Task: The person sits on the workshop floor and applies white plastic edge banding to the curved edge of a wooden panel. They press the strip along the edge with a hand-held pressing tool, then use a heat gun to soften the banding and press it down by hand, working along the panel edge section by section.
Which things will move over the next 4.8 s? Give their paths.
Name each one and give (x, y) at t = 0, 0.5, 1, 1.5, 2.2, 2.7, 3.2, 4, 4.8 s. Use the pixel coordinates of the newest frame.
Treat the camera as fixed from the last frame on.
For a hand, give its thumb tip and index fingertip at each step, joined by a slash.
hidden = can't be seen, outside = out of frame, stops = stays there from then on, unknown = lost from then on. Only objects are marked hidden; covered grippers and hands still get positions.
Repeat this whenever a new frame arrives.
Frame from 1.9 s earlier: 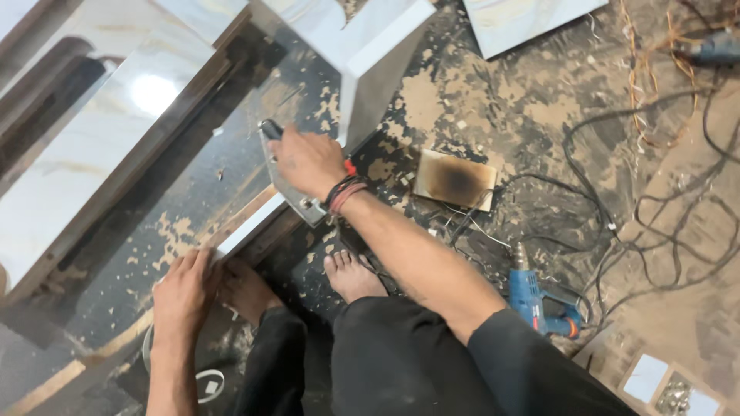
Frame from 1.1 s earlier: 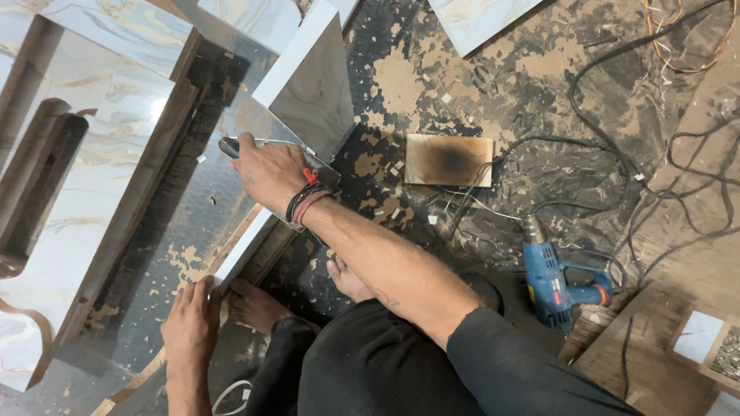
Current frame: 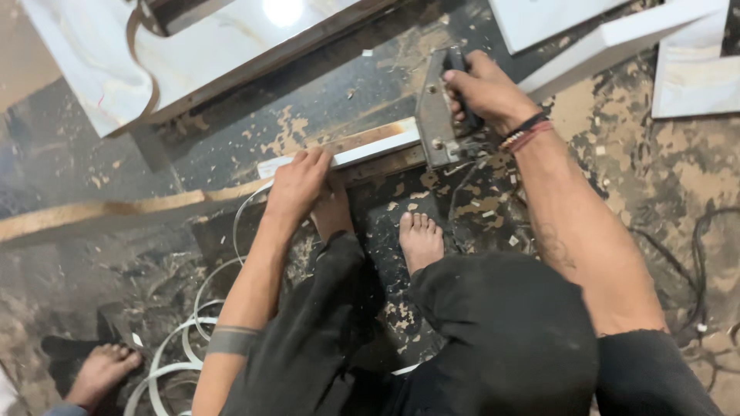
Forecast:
metal clothes iron with black handle: (445, 110) (445, 105) (419, 128) (390, 151) (363, 153) (373, 159) (416, 131) (361, 158) (432, 130)
curved laminated wooden panel: (376, 153) (362, 154) (360, 158) (348, 161) (331, 166) (328, 168) (347, 167) (328, 169) (347, 165)
long white edge banding strip: (330, 161) (323, 161) (327, 161) (322, 161) (305, 170) (297, 170) (308, 174) stops
left hand: (322, 180)/(328, 155) (329, 172)/(329, 156) (328, 182)/(329, 159) (317, 181)/(325, 154) (313, 174)/(316, 161) (302, 178)/(301, 162) (318, 179)/(315, 170) (310, 185)/(313, 165) (317, 177)/(315, 168)
right hand: (445, 75)/(453, 74) (455, 70)/(458, 72) (415, 99)/(419, 97) (376, 117)/(381, 114) (345, 124)/(351, 118) (357, 130)/(363, 123) (410, 106)/(414, 106) (342, 134)/(352, 116) (428, 97)/(432, 95)

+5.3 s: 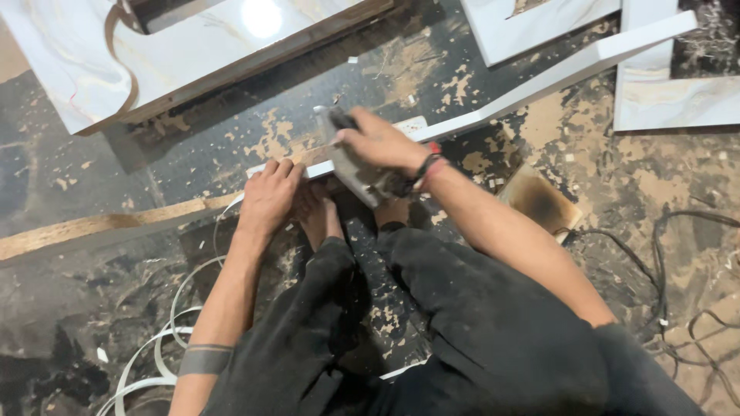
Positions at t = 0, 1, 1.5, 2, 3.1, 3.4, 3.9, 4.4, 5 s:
metal clothes iron with black handle: (356, 159) (397, 142) (328, 165) (412, 135) (316, 168) (322, 163) (313, 170) (323, 165) (320, 168)
curved laminated wooden panel: (319, 172) (332, 169) (307, 176) (320, 171) (300, 181) (303, 180) (296, 180) (302, 178) (291, 183)
long white edge banding strip: (289, 177) (295, 178) (283, 181) (277, 182) (273, 191) (272, 192) (269, 191) (269, 189) (264, 194)
left hand: (294, 188)/(299, 168) (309, 182)/(306, 173) (293, 182)/(292, 171) (296, 182)/(290, 173) (277, 189)/(278, 186) (278, 193)/(278, 189) (276, 189)/(276, 185) (278, 197)/(276, 183) (271, 193)/(272, 189)
right hand: (340, 133)/(344, 117) (400, 116)/(405, 117) (320, 137)/(329, 137) (418, 104)/(421, 104) (306, 140)/(316, 136) (309, 134)/(320, 132) (297, 143)/(310, 138) (309, 137)/(321, 131) (298, 144)/(302, 130)

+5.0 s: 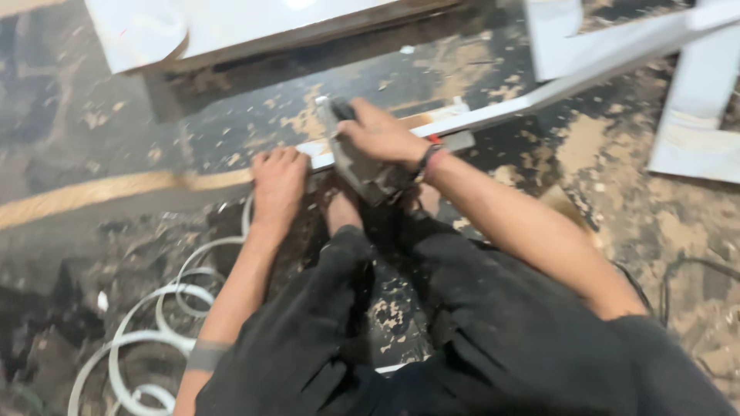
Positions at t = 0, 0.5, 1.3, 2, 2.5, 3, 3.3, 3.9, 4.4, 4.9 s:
metal clothes iron with black handle: (361, 153) (469, 122) (581, 208) (566, 199) stops
curved laminated wooden panel: (324, 163) (361, 153) (375, 149) (333, 156) (344, 154) (369, 147) (389, 142) (394, 137) (373, 145) (373, 148)
left hand: (303, 169)/(304, 165) (300, 168)/(300, 163) (297, 170)/(298, 163) (298, 166)/(306, 157) (299, 162)/(305, 154) (304, 165)/(310, 157) (305, 164)/(308, 159) (305, 162)/(310, 156) (310, 162)/(315, 153) (310, 166)/(315, 160)
right hand: (342, 124)/(346, 110) (467, 85)/(470, 87) (563, 178)/(575, 163) (337, 133)/(345, 124) (351, 131)/(349, 99) (459, 143)/(452, 88) (321, 184)/(310, 131) (312, 131)/(323, 123) (455, 81)/(458, 71) (399, 150)/(386, 110)

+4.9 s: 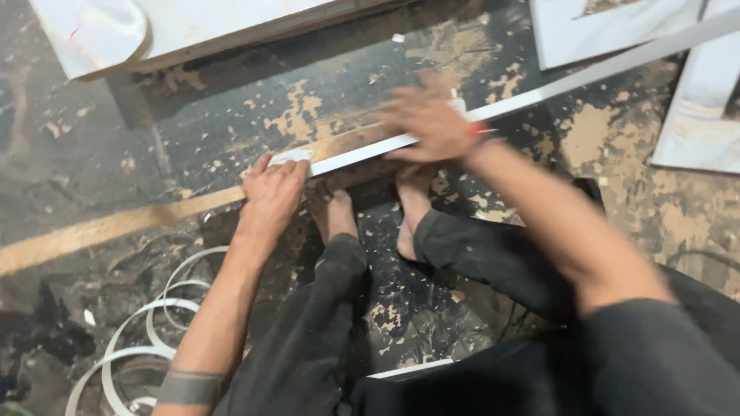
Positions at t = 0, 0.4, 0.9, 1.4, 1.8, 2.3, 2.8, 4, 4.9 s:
metal clothes iron with black handle: (580, 194) (580, 194) (580, 194) (580, 194) (580, 194) (580, 194) (580, 194) (581, 229) (417, 152)
curved laminated wooden panel: (364, 154) (394, 142) (368, 153) (351, 156) (371, 147) (424, 132) (426, 144) stops
long white edge banding strip: (291, 173) (299, 171) (305, 169) (297, 167) (272, 214) (259, 216) (340, 130) (399, 152) (360, 138)
left hand: (297, 178)/(302, 170) (305, 170)/(307, 165) (311, 168)/(313, 167) (306, 164)/(307, 144) (285, 246)/(240, 228) (247, 250)/(230, 224) (296, 162)/(286, 145) (379, 137)/(381, 127) (347, 103)/(343, 88)
right hand: (392, 158)/(377, 115) (334, 191)/(306, 127) (391, 171)/(389, 90) (370, 155)/(362, 136) (393, 140)/(390, 126) (482, 115)/(463, 76) (441, 181)/(441, 171) (572, 188)/(575, 183) (415, 90)/(422, 97)

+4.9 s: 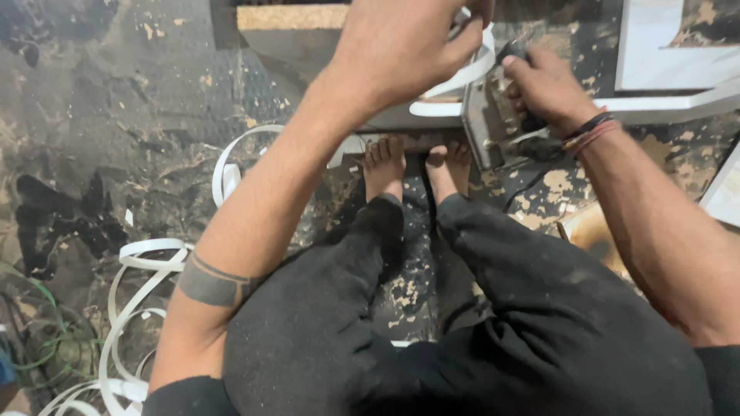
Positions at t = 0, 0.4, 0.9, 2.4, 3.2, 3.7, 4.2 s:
metal clothes iron with black handle: (499, 113) (466, 122) (465, 126) (466, 122) (462, 120) (609, 191) (615, 235)
long white edge banding strip: (474, 67) (480, 66) (481, 68) (486, 61) (485, 60) (484, 56) (463, 54)
left hand: (477, 27)/(476, 14) (479, 35)/(474, 22) (476, 39)/(471, 24) (464, 41)/(462, 31) (459, 37)/(460, 26) (434, 43)/(440, 36) (410, 37)/(410, 38)
right hand: (506, 61)/(508, 71) (470, 70)/(464, 74) (465, 69)/(459, 78) (456, 65)/(455, 68) (461, 70)/(475, 68) (606, 166)/(606, 172) (617, 235)/(636, 227)

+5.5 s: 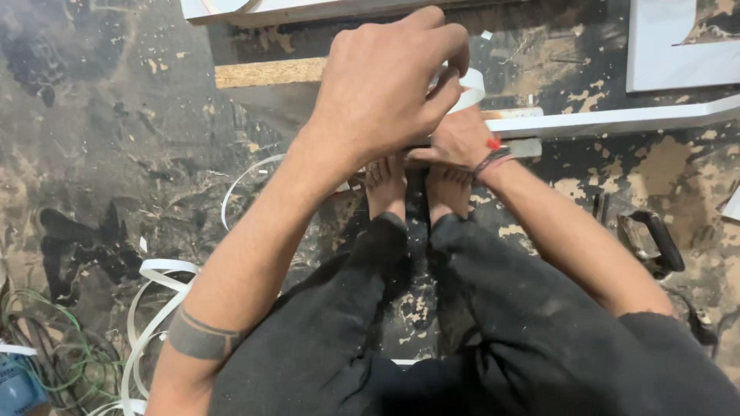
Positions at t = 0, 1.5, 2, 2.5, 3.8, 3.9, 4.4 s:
long white edge banding strip: (472, 87) (466, 91) (477, 80) (350, 102) (463, 90) (481, 88) (486, 97)
blue heat gun: hidden hidden hidden outside (666, 270) (668, 242) (593, 161)
left hand: (459, 82)/(448, 69) (437, 89)/(433, 76) (414, 96)/(421, 68) (378, 155)/(363, 133) unknown
right hand: (411, 157)/(418, 95) (459, 100)/(472, 71) (535, 206)/(538, 198) outside (630, 322)/(585, 299) (646, 296)/(599, 271) (634, 213)/(569, 192)

